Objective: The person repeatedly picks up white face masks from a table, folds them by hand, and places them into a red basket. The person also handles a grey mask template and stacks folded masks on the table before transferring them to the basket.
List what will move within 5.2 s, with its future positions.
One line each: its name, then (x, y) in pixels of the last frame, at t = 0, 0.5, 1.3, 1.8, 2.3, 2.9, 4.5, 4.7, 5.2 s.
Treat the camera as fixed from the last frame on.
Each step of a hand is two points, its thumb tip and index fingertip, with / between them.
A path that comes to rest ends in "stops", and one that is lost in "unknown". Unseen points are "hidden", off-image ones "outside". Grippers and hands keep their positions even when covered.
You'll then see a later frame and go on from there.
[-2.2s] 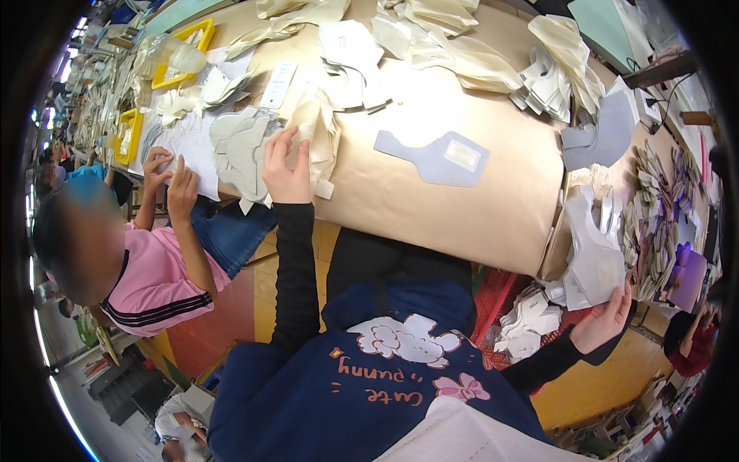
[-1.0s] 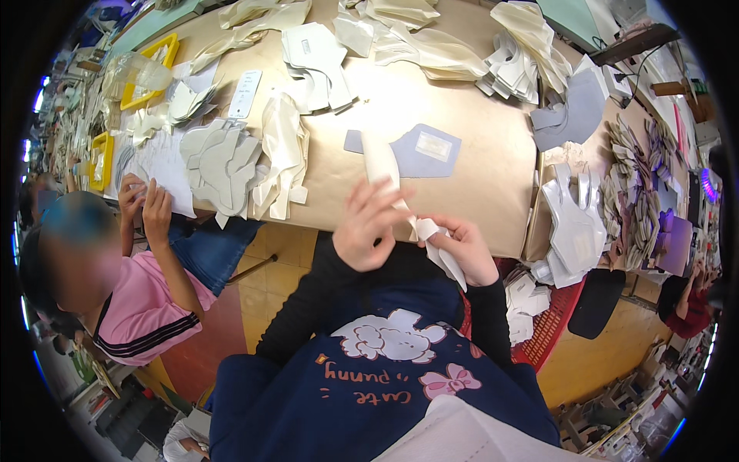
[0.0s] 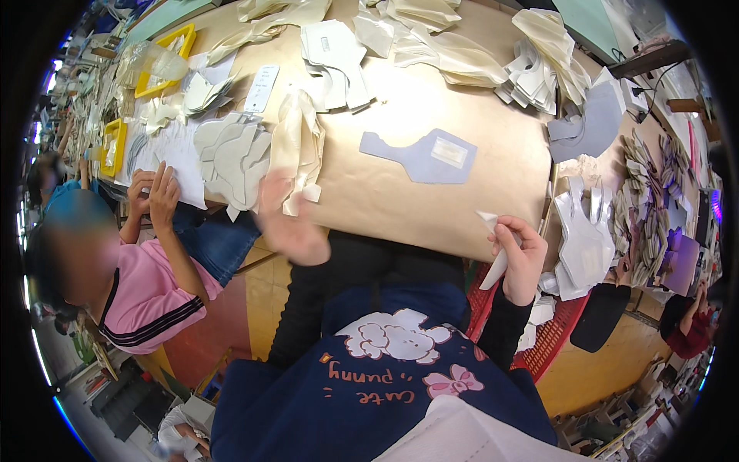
grey shaped fabric panel: (430, 157) (467, 197) (481, 188) stops
white adhesive lining piece: (497, 251) (495, 270) (451, 207) (448, 207) (448, 208) (448, 206) (460, 211) (460, 215) (465, 208)
left hand: (312, 193)/(287, 178) (449, 243)/(460, 210) (400, 210)/(403, 202) (395, 212)/(406, 198) (398, 211)/(404, 196) (403, 207)/(406, 189) (400, 199)/(403, 180) (402, 195)/(402, 181) (402, 191)/(402, 178)
right hand: (495, 227)/(494, 218) (485, 247)/(485, 247) (424, 190)/(426, 192) (423, 186)/(426, 194) (423, 187)/(429, 194) (423, 185)/(430, 193) (481, 228)/(489, 205) (486, 229)/(492, 207) (490, 210)/(496, 192)

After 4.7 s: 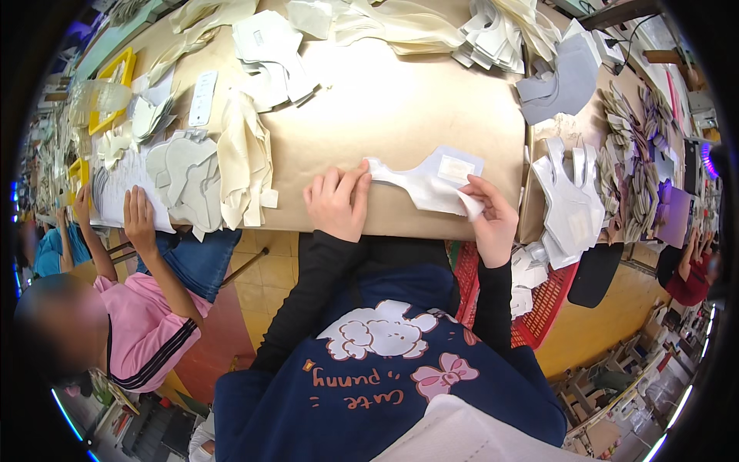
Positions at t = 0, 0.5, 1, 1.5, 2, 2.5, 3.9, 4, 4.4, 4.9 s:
grey shaped fabric panel: (448, 171) (448, 171) (448, 171) (448, 171) (448, 171) (448, 171) (448, 171) (448, 171) (447, 190) (575, 209)
white adhesive lining piece: (432, 191) (436, 181) (432, 179) (433, 180) (435, 178) (442, 175) (436, 165) (436, 165) (430, 183) (563, 201)
left hand: (366, 178)/(364, 163) (366, 174)/(364, 161) (373, 196)/(387, 179) (390, 198)/(398, 175) (400, 201)/(405, 175) (414, 186)/(427, 160) (443, 216)/(466, 198) (437, 217)/(460, 203) (426, 193)/(427, 154) (528, 187)/(567, 190)
right hand: (462, 202)/(465, 177) (464, 180)/(468, 160) (463, 175)/(466, 154) (463, 173)/(467, 153) (461, 173)/(465, 152) (463, 179)/(478, 149) (472, 166)/(484, 142) (467, 169)/(482, 147) (458, 196)/(467, 180) (565, 220)/(585, 220)

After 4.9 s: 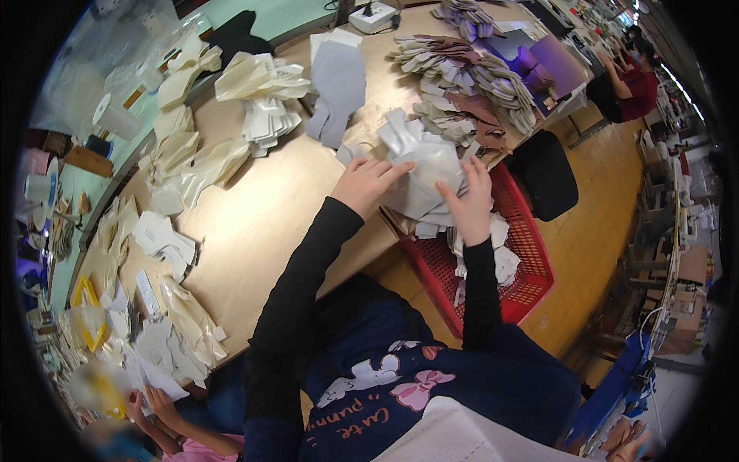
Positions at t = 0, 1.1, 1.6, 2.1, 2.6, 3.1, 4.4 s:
stack of lined grey panels: (424, 180) (406, 199) (402, 202) (301, 222) (294, 239) (290, 243) (427, 170)
left hand: (383, 192)/(412, 164) (374, 222)/(396, 202) (378, 212)/(402, 190) (301, 246)/(299, 191) (312, 255)/(308, 203) (309, 262)/(296, 215) (333, 255)/(324, 231)
right hand: (441, 183)/(461, 164) (435, 203)/(450, 178) (423, 239)/(438, 186) (312, 253)/(320, 184) (323, 242)/(320, 207) (308, 254)/(324, 192) (438, 183)/(445, 158)

